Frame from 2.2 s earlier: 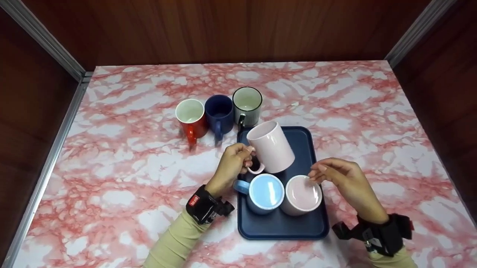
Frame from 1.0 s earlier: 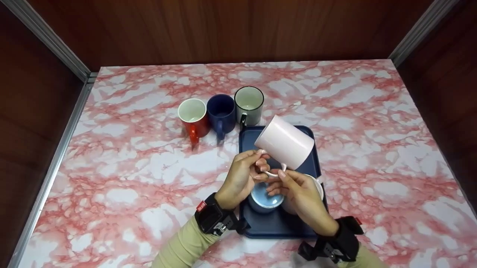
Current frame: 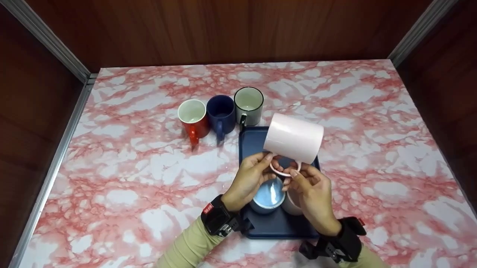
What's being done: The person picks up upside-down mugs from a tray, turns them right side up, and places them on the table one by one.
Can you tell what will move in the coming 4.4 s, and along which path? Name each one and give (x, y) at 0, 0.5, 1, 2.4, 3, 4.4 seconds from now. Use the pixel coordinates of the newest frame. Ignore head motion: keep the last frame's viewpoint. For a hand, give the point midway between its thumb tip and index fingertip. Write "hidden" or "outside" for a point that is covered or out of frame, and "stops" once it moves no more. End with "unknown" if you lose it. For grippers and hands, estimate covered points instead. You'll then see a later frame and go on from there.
pale pink mug: (294, 138) (294, 139) (302, 138) (306, 111) (290, 108) (277, 104)
left hand: (279, 155) (284, 157) (284, 156) (241, 150) (240, 151) (238, 153)
right hand: (294, 166) (298, 169) (312, 167) (317, 130) (302, 121) (287, 114)

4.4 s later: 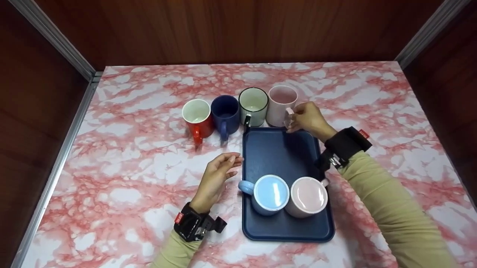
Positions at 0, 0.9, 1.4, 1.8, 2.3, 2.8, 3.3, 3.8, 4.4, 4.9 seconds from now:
pale pink mug: (306, 197) (306, 197) (306, 197) (306, 197) (306, 197) (306, 197) (307, 199) (308, 196) (310, 188) (319, 163)
right hand: (292, 115) (288, 124) (308, 126) (328, 143) (334, 175) (326, 187) (324, 191) (329, 199) (332, 195) (338, 177)

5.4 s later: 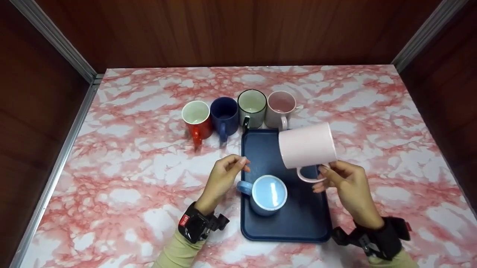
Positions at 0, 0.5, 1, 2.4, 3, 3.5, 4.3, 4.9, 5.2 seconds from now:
pale pink mug: (307, 146) (299, 139) (291, 135) (287, 131) (292, 134) (306, 131) (318, 118) (311, 114) (311, 114)
left hand: (251, 160) (264, 160) (275, 159) (279, 150) (286, 152) (304, 147) (320, 128) (315, 122) (315, 123)
right hand: (322, 166) (309, 161) (298, 158) (290, 157) (310, 162) (329, 160) (337, 161) stops

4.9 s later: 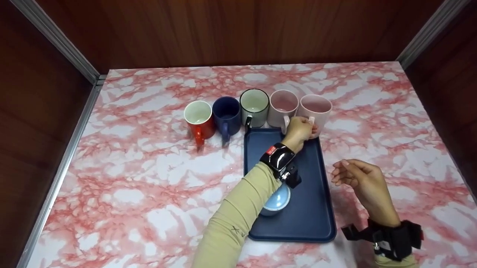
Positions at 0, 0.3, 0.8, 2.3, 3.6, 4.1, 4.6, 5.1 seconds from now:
right hand: (341, 160) (342, 160) (342, 160) (343, 160) (339, 158) (334, 160) (330, 160) (323, 163)

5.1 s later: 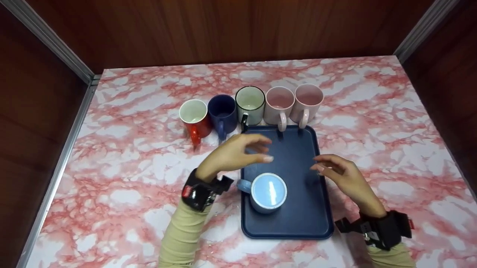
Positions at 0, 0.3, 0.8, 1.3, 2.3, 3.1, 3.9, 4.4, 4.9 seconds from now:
light blue mug: (268, 193) (268, 193) (268, 193) (269, 193) (275, 182) (275, 176) (281, 163) (284, 155) (289, 155)
left hand: (275, 149) (256, 172) (250, 185) (253, 186) (260, 184) (262, 178) (267, 170) (270, 169) (281, 173)
right hand: (319, 160) (312, 163) (302, 168) (297, 173) (302, 189) (284, 210) (274, 188) (283, 179) (296, 177)

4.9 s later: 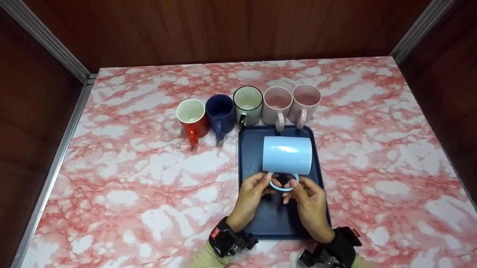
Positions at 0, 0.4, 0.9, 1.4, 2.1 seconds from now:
light blue mug: (287, 156) (295, 152) (333, 145) (349, 127) (336, 114)
left hand: (279, 173) (281, 172) (264, 165) (248, 164) (245, 167)
right hand: (294, 177) (308, 176) (347, 165) (360, 144) (346, 124)

